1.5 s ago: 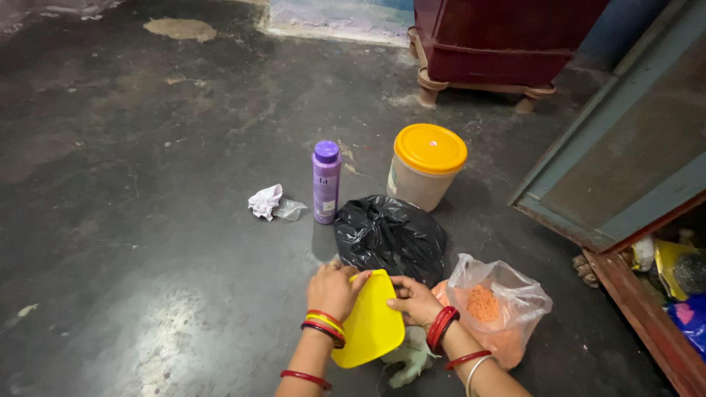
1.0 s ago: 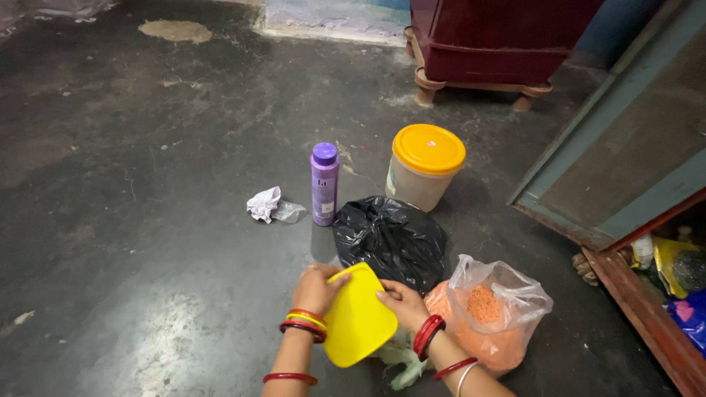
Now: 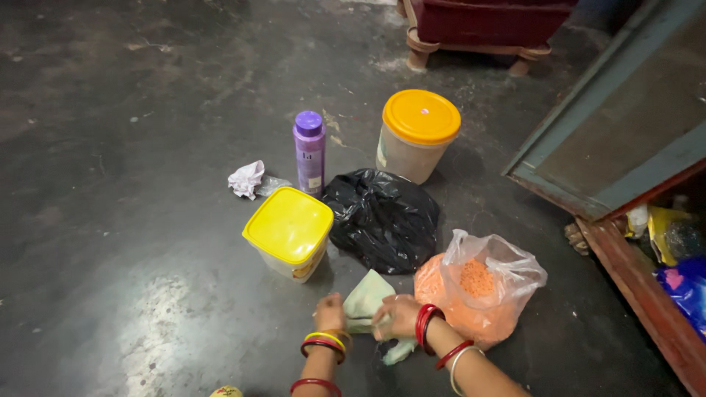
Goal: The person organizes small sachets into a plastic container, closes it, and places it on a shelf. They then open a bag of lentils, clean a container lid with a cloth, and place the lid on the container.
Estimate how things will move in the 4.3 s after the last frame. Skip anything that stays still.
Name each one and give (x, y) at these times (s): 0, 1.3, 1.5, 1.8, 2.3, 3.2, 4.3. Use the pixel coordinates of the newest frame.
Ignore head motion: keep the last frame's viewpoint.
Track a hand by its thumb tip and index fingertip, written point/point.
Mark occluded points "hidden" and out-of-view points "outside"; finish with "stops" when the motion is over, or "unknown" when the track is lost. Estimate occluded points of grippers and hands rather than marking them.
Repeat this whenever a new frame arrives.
pale green cloth: (368, 309) (553, 331) (586, 343) (537, 333) (442, 306) (415, 308) (415, 308)
left hand: (336, 292)/(334, 296) (430, 257)/(413, 242) (445, 254)/(433, 245) (430, 268)/(418, 237) (392, 279)/(382, 252) (389, 271)/(378, 253) (460, 275)/(451, 256)
right hand: (380, 335)/(379, 321) (456, 256)/(456, 238) (463, 258)/(460, 239) (446, 267)/(437, 245) (437, 265)/(432, 248) (429, 262)/(426, 247) (460, 252)/(468, 238)

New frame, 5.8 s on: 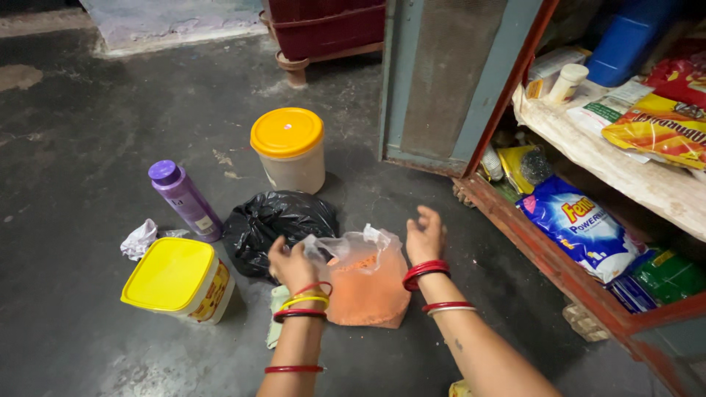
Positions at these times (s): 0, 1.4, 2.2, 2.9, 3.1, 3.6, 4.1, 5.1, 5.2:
clear bag of orange lentils: (362, 281) (373, 275) (358, 294) (357, 297) (358, 299) (352, 287) (366, 285) stops
round translucent container: (293, 167) (293, 167) (293, 167) (293, 167) (293, 167) (293, 167) (293, 167) (352, 203) (360, 208)
round orange-yellow lid: (287, 131) (287, 131) (287, 131) (287, 131) (287, 131) (287, 131) (287, 131) (358, 188) (366, 195)
left hand: (298, 246)/(280, 240) (374, 276)/(338, 239) (343, 279)/(337, 269) (315, 261)/(328, 263) (310, 260)/(321, 262) (318, 235)/(306, 230) (295, 164)/(276, 160) (339, 164)/(315, 147) (352, 173)/(329, 153)
right hand: (413, 221)/(421, 209) (381, 272)/(413, 230) (362, 269)/(360, 276) (347, 274)/(349, 273) (373, 309)/(375, 310) (349, 244)/(346, 241) (312, 167)/(322, 157) (377, 164)/(362, 151) (384, 167)/(370, 154)

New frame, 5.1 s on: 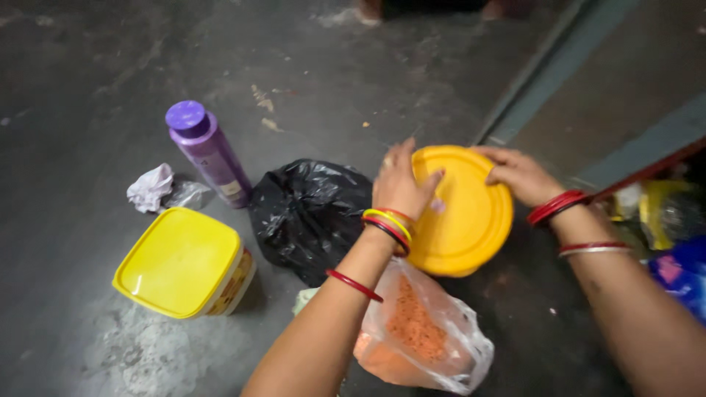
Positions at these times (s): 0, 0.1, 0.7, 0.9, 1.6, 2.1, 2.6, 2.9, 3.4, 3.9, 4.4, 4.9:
round translucent container: (443, 234) (453, 245) (450, 239) (459, 233) (474, 224) stops
round orange-yellow lid: (452, 210) (462, 222) (525, 294) (540, 294) (557, 299) (511, 329) (525, 305) (538, 252) (500, 218) (551, 185) (504, 189) (472, 145)
small steel cup: hidden hidden hidden hidden (471, 244) (471, 244) (486, 224) (497, 210) (440, 168) (425, 190) (394, 190) (389, 208)
left hand: (440, 172)/(411, 136) (455, 191)/(429, 151) (494, 244)/(502, 233) (497, 248)/(500, 240) (477, 205)/(489, 194) (434, 271)/(430, 261) (444, 265)/(443, 253) (479, 195)/(463, 207) (397, 159)/(411, 168) (414, 199)/(399, 210) (387, 198)/(379, 210) (384, 217)/(374, 227)
right hand: (489, 179)/(469, 153) (497, 187)/(479, 160) (515, 209)/(534, 227) (532, 209)/(545, 234) (541, 239)/(557, 244) (484, 290)/(487, 283) (523, 237)/(523, 256) (630, 200)/(589, 209) (540, 224)/(534, 234) (538, 201)/(547, 190) (450, 257)/(454, 234) (440, 216)/(446, 184)

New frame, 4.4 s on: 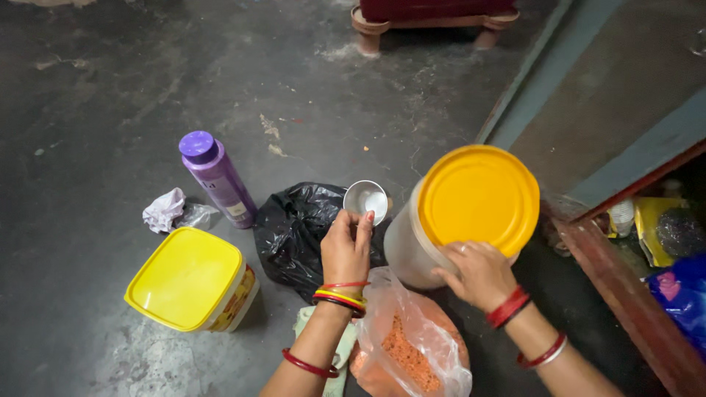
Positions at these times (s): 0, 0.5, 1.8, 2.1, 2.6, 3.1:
square plastic container with yellow lid: (193, 281) (193, 281) (193, 281) (205, 282) (261, 302) (287, 313)
round orange-yellow lid: (479, 202) (445, 162) (447, 185) stops
small steel cup: (365, 203) (362, 220) (387, 353) stops
left hand: (368, 214)/(362, 225) (367, 231)/(359, 242) (264, 262)/(241, 241) (181, 274)/(148, 264) (282, 280)/(277, 261) (305, 278)/(315, 267)
right hand: (434, 270)/(438, 248) (423, 230)/(427, 199) (339, 318)/(341, 288) (268, 328)/(270, 293) (301, 300)/(312, 258) (315, 299)/(311, 280)

